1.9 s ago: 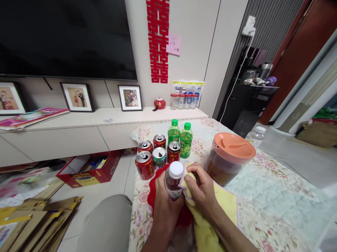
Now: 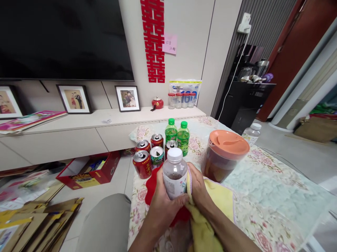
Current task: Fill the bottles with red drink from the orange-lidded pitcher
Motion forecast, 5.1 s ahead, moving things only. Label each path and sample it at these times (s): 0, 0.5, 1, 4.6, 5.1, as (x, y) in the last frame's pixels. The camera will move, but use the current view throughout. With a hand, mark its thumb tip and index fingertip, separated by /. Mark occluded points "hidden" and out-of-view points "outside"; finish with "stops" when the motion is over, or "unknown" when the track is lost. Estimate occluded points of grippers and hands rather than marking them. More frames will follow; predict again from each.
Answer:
white-capped clear bottle of red drink: (175, 175) (177, 170) (179, 173) (182, 173) (175, 182)
yellow cloth with purple trim: (206, 213) (206, 216) (208, 216) (207, 216) (222, 217)
left hand: (188, 191)/(172, 166) (187, 180)/(169, 162) (189, 182)/(167, 165) (200, 177)/(178, 163) (192, 191)/(170, 172)
right hand: (184, 166)/(182, 174) (185, 165)/(176, 171) (187, 163)/(185, 178) (194, 160)/(195, 171) (226, 167)/(221, 176)

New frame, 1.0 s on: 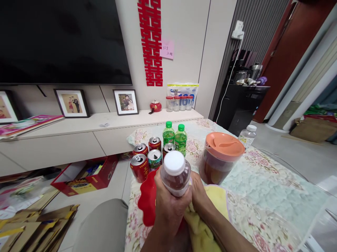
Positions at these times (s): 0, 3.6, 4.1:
white-capped clear bottle of red drink: (176, 176) (178, 175) (171, 185)
yellow cloth with purple trim: (204, 218) (204, 218) (218, 219)
left hand: (185, 184)/(164, 168) (196, 180)/(174, 166) (188, 193)/(166, 175)
right hand: (184, 166)/(181, 181) (191, 162)/(192, 173) (221, 169)/(217, 177)

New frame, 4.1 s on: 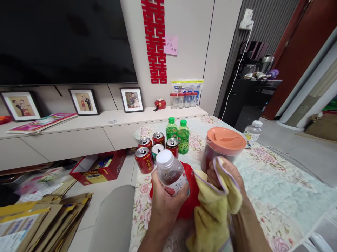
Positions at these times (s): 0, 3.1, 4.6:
white-capped clear bottle of red drink: (172, 175) (189, 186) (190, 191)
yellow cloth with purple trim: (214, 206) (205, 205) (200, 209)
left hand: (187, 182)/(168, 166) (203, 197)/(185, 176) (200, 197)/(186, 180)
right hand: (219, 161)/(216, 169) (206, 178)/(202, 166) (187, 195)/(187, 171)

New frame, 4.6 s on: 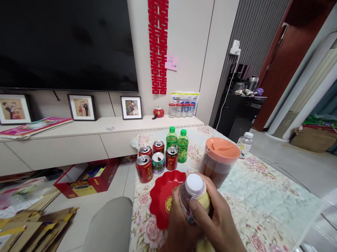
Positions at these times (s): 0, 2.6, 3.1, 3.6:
white-capped clear bottle of red drink: (192, 199) hidden (199, 201) (199, 198)
yellow cloth with purple trim: (204, 213) (226, 221) (217, 223) (220, 199)
right hand: (192, 201)/(190, 178) (238, 224)/(200, 186) (207, 171)/(189, 171) (224, 164)/(204, 158)

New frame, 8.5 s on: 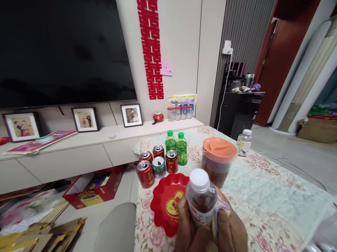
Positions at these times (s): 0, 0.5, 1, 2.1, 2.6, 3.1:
white-capped clear bottle of red drink: (202, 200) (209, 210) hidden (193, 195) (183, 193) (200, 203)
yellow cloth with purple trim: (220, 217) (229, 219) (211, 203) (213, 208) (206, 202) (217, 211)
left hand: (202, 224)/(191, 187) (216, 230)/(200, 187) unknown
right hand: (215, 208)/(207, 187) (230, 222)/(216, 186) (201, 198)/(192, 186) (205, 209)/(204, 187) (197, 199)/(187, 198) (213, 214)/(214, 185)

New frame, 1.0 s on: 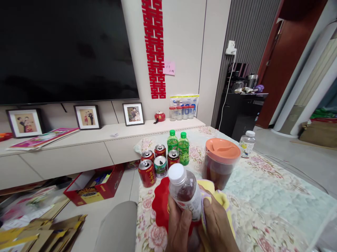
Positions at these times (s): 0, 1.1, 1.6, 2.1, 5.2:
white-capped clear bottle of red drink: hidden (197, 196) (186, 193) (204, 204) hidden
yellow cloth with purple trim: (215, 204) (217, 210) (210, 203) (221, 213) (219, 212)
right hand: (205, 199)/(195, 186) (209, 210)/(207, 187) (201, 200)/(190, 198) (218, 216)/(219, 186) (198, 209)/(195, 183)

